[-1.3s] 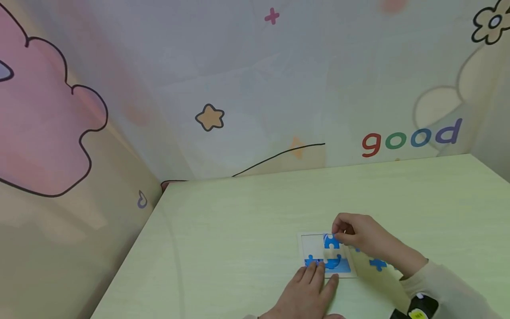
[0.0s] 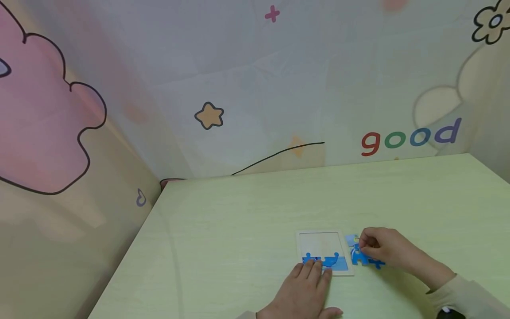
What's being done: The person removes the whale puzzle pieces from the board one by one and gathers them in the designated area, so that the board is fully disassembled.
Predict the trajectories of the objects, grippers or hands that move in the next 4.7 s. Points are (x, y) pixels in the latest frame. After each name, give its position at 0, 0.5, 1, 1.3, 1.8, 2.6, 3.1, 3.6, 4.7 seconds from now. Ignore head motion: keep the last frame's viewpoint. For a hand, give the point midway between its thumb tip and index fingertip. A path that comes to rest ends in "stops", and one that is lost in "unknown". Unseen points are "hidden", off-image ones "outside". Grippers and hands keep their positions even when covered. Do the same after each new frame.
light blue corner puzzle piece: (339, 263) (339, 263) (339, 263) (339, 263) (339, 263) (338, 263) (338, 263) (348, 258) (395, 274)
right hand: (356, 244) (353, 247) (353, 244) (348, 241) (337, 246) (333, 251) (334, 248) (342, 243) (385, 256)

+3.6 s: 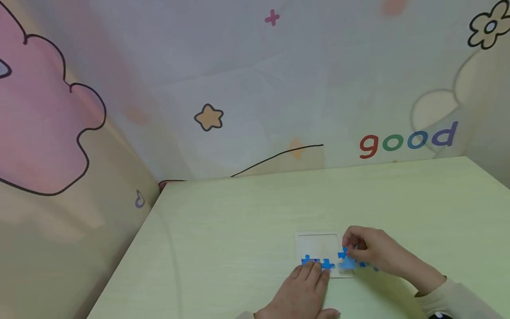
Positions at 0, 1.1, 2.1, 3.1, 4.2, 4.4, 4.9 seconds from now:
light blue corner puzzle piece: (347, 260) (394, 276) (404, 279) (406, 284) stops
left hand: (330, 280) (331, 281) (330, 281) (322, 275) (313, 272) stops
right hand: (341, 245) (384, 258) (394, 261) (372, 251) (331, 253) (327, 255) (326, 257)

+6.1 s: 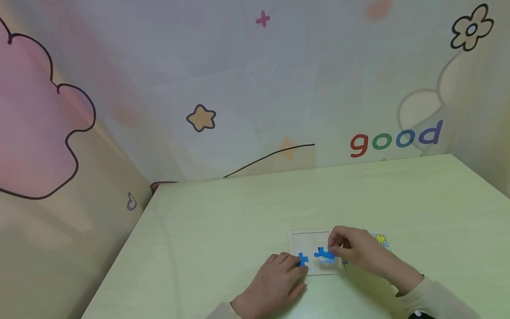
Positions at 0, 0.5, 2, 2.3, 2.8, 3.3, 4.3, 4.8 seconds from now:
blue whale belly puzzle piece: (325, 256) (339, 254) (368, 276) stops
left hand: (306, 269) (305, 269) (305, 269) (305, 269) (304, 269) (304, 265) (295, 259) (294, 259)
right hand: (326, 244) (339, 241) (368, 261) (369, 259) (361, 250) (343, 242) (304, 250) (300, 253)

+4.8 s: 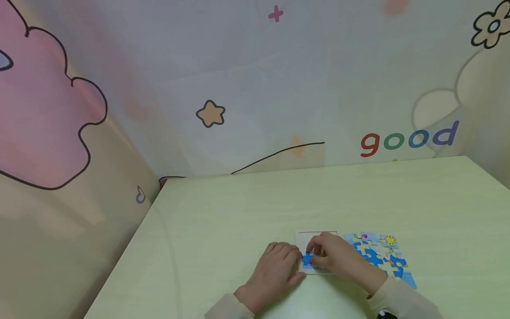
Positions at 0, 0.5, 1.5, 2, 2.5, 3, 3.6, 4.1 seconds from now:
blue corner puzzle piece with waves: (308, 261) (308, 260) (327, 255) (348, 260) (361, 268) (363, 270) (362, 272) (362, 274)
right hand: (307, 251) (308, 249) (325, 239) (343, 244) (355, 252) (358, 255) (356, 258) (355, 260)

